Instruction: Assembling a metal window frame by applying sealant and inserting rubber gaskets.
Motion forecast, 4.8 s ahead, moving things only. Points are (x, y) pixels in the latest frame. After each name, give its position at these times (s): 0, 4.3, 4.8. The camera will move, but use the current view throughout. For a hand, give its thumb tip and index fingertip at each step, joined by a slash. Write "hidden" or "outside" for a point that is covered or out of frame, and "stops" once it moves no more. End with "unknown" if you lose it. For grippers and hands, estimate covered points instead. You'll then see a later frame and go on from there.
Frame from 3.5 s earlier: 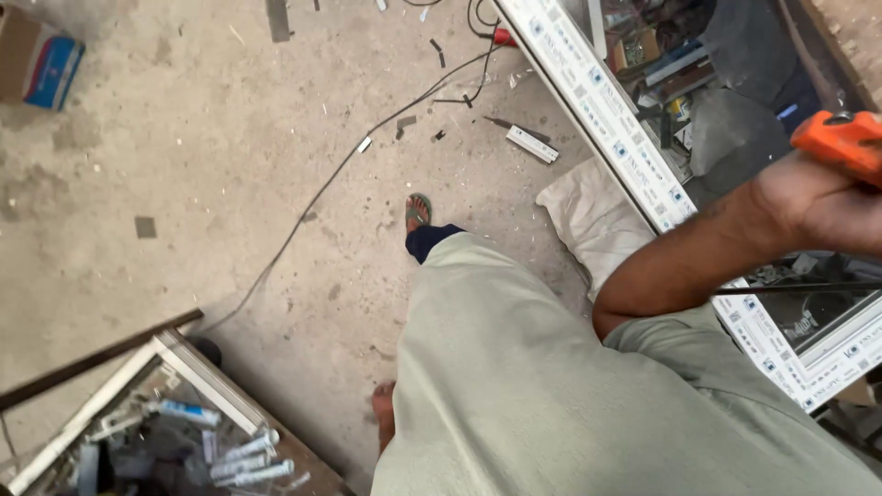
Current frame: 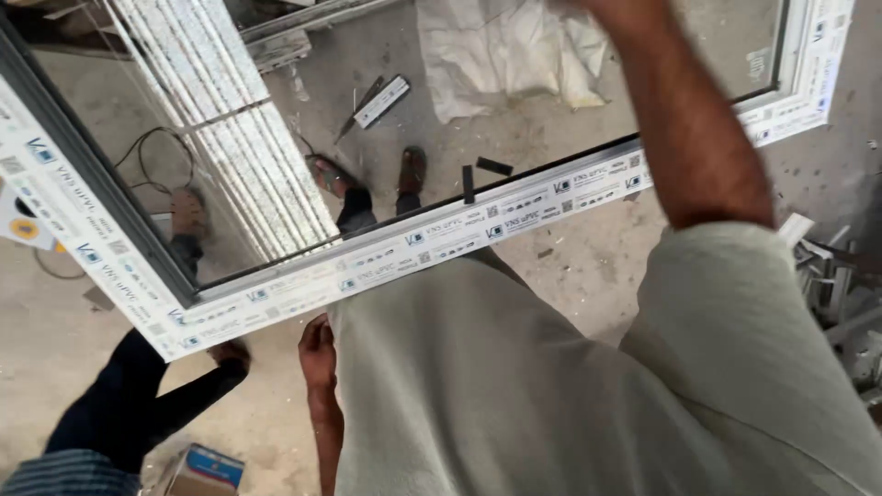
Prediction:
small black rubber spacer: (467, 183) (344, 258) (343, 250)

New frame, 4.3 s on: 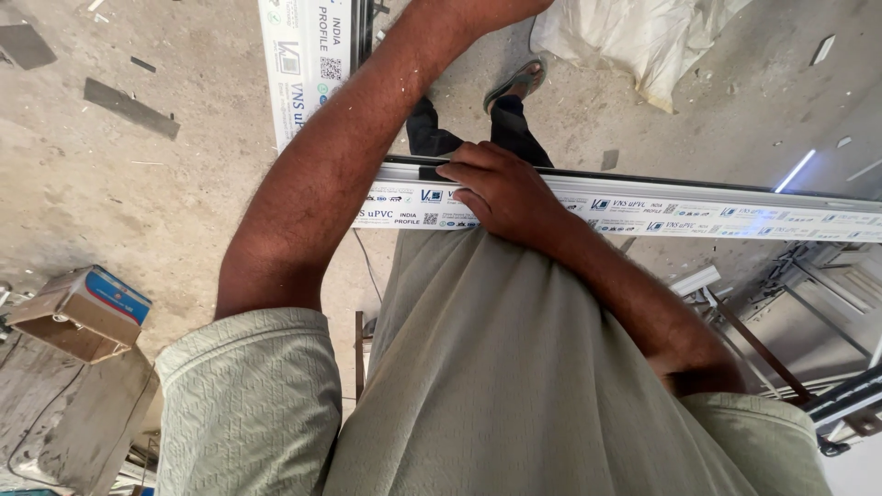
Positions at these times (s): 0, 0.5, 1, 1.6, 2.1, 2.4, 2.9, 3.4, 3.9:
small black rubber spacer: (431, 174) (432, 170) (419, 160) (408, 172) (429, 155) hidden hidden hidden (428, 165)
right hand: (455, 199)/(442, 172) (446, 197)/(438, 172) (440, 194)/(412, 188) (451, 204)/(419, 195) (456, 187)/(421, 172) (450, 167)/(444, 157) (448, 179)/(439, 161) (454, 168)/(453, 161) (448, 195)/(448, 190)

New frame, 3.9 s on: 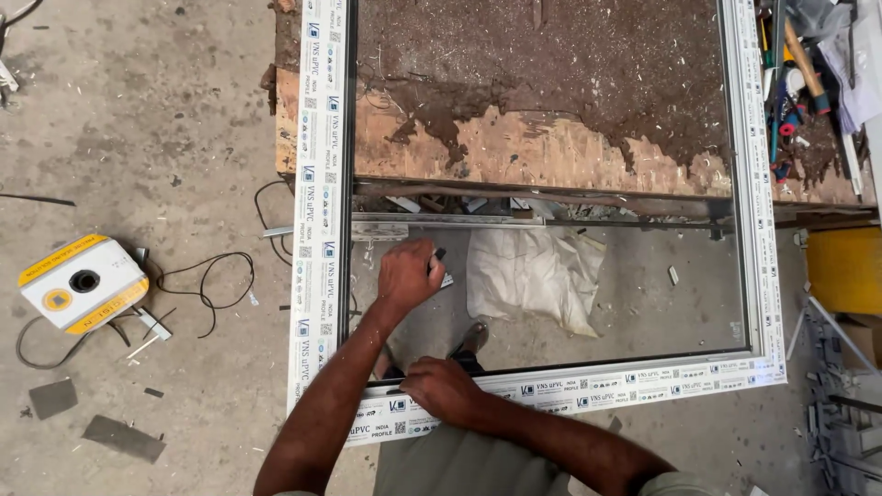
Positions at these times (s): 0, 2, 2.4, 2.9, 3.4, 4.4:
small black rubber spacer: (438, 254) hidden hidden hidden hidden (429, 275)
right hand: (411, 397)/(410, 394) (419, 401)/(401, 385) (423, 403)/(402, 385) (420, 390)/(404, 372) (416, 317)/(402, 307) (412, 394)/(399, 380)

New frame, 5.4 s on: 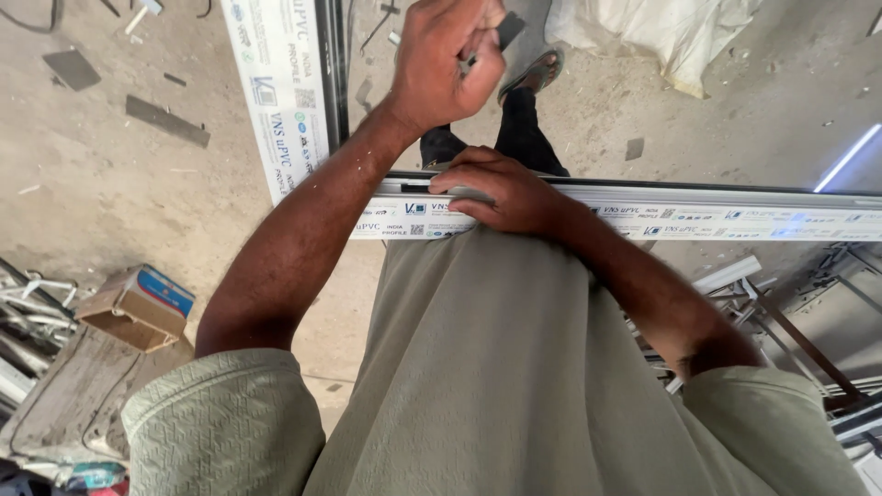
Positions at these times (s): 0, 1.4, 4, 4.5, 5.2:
small black rubber spacer: (507, 29) outside hidden outside outside
left hand: (489, 39)/(492, 38) outside outside outside outside
right hand: (455, 213)/(438, 186) outside unknown

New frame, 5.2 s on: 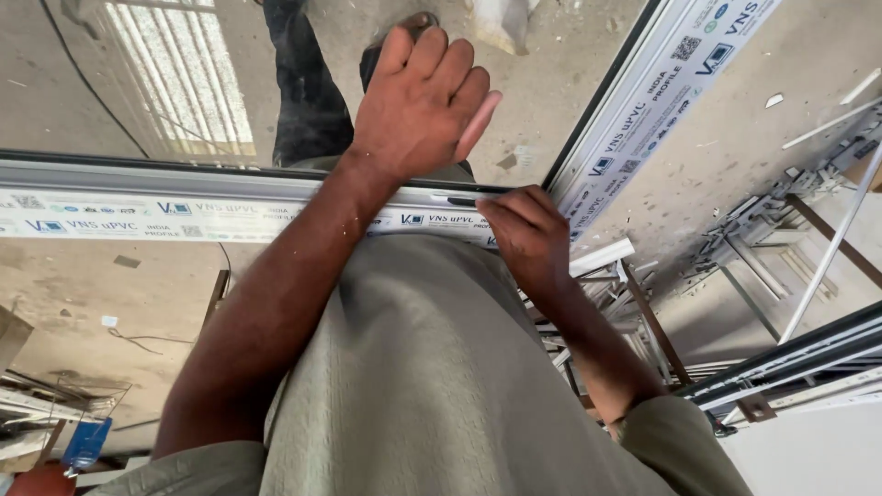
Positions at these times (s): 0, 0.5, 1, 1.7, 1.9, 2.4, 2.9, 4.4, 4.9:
small black rubber spacer: (463, 201) (462, 198) (464, 197) (465, 197) (462, 198) (462, 198) (468, 200) (474, 224) (474, 224)
left hand: (485, 96)/(464, 81) (475, 139)/(465, 128) (439, 214)/(438, 200) (430, 214)/(431, 207) (431, 213)/(430, 207) (441, 208)/(434, 197) (439, 205)/(435, 192) (408, 100)/(410, 83) unknown
right hand: (486, 215)/(480, 202) (487, 214)/(475, 197) (484, 217)/(472, 204) (492, 229)/(475, 212) (491, 225)/(473, 206) (492, 232)/(470, 202) (495, 229)/(477, 205) (508, 135)/(520, 100) unknown

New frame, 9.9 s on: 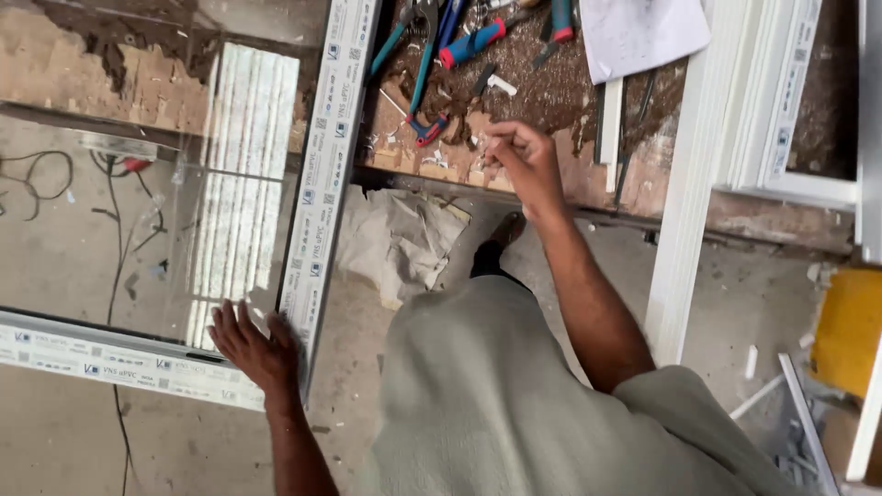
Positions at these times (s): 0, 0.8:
blue and red screwdriver: (473, 43) (480, 70)
left hand: (285, 321)/(259, 309) (434, 173)/(435, 158)
right hand: (490, 149)/(484, 138) (466, 83)/(458, 71)

